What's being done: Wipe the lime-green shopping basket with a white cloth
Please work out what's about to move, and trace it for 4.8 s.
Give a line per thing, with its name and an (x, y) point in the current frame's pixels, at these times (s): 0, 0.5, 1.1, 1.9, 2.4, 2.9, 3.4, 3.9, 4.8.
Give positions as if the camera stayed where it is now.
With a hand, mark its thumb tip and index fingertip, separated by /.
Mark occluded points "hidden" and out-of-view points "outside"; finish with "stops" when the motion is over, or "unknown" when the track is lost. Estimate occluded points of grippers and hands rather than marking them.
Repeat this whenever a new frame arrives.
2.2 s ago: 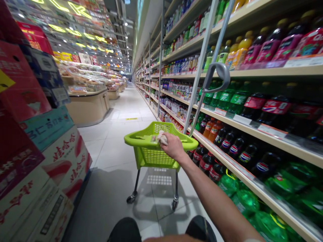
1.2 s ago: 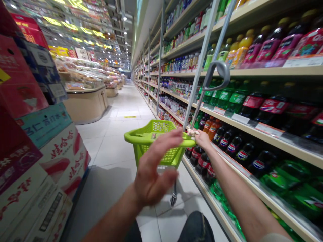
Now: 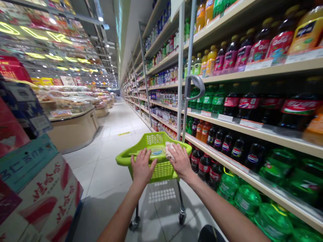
crumpled white cloth: (170, 150) (164, 152) (186, 145) (164, 147) (172, 145) (170, 145) (166, 145) (174, 151) (192, 147)
left hand: (155, 159)/(151, 151) (155, 161)/(153, 152) (150, 163)/(149, 153) (149, 164)/(149, 156) (146, 164)/(146, 157) (150, 167)/(150, 161) (160, 174)/(159, 164) (169, 174)/(164, 165) (169, 167)/(165, 159)
right hand: (171, 158)/(170, 148) (171, 160)/(164, 152) (185, 156)/(179, 148) (172, 159)/(166, 150) (174, 155)/(169, 147) (173, 155)/(169, 146) (173, 157)/(166, 148) (178, 162)/(173, 154) (196, 157)/(191, 150)

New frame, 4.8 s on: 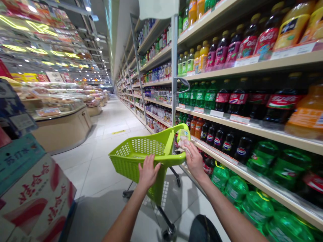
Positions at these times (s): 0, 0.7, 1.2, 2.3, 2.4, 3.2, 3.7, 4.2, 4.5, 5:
lime-green wheeled shopping basket cart: (147, 159) (150, 163) (153, 167) (157, 171) stops
crumpled white cloth: (183, 143) (179, 147) (179, 153) (197, 159) (198, 152) (186, 148) (184, 147) (179, 153) (164, 157) (174, 159)
left hand: (161, 163)/(157, 155) (162, 169)/(160, 158) (165, 178)/(162, 162) (162, 182)/(160, 166) (162, 183)/(159, 166) (153, 185)/(151, 169) (150, 188)/(149, 171) (150, 188)/(148, 171) (162, 171)/(159, 158) (171, 166)/(173, 160)
right hand: (187, 152)/(183, 145) (180, 157)/(174, 149) (187, 160)/(180, 154) (201, 172)/(194, 164) (201, 168)/(195, 160) (189, 159)/(182, 151) (185, 158)/(178, 149) (180, 160)/(173, 153) (169, 171)/(164, 155) (190, 159)/(185, 147)

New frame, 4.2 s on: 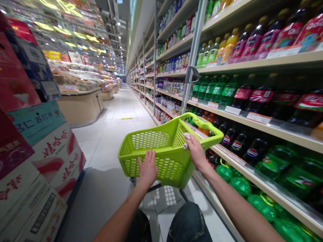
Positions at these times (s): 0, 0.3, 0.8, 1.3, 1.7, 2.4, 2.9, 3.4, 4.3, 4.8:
crumpled white cloth: (187, 139) (171, 140) (181, 145) (156, 148) (146, 150) (129, 151) (129, 150) (154, 148) (166, 148) (169, 150)
left hand: (154, 166)/(154, 152) (168, 152)/(167, 141) (177, 151)/(179, 145) (149, 156)/(154, 149) (138, 157)/(142, 151) (130, 158)/(134, 151) (129, 159)/(133, 152) (147, 157)/(152, 150) (162, 155)/(166, 148) (169, 154)/(172, 147)
right hand: (186, 146)/(181, 138) (174, 154)/(172, 138) (197, 147)/(193, 134) (185, 151)/(181, 145) (186, 151)/(182, 144) (187, 152)/(184, 144) (187, 152)/(183, 144) (187, 152)/(183, 144) (188, 153)/(184, 144) (197, 150)/(194, 141)

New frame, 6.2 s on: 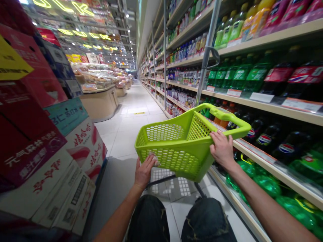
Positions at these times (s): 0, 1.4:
crumpled white cloth: (154, 159) (202, 145)
left hand: (150, 163)/(156, 158) (195, 154)/(200, 151)

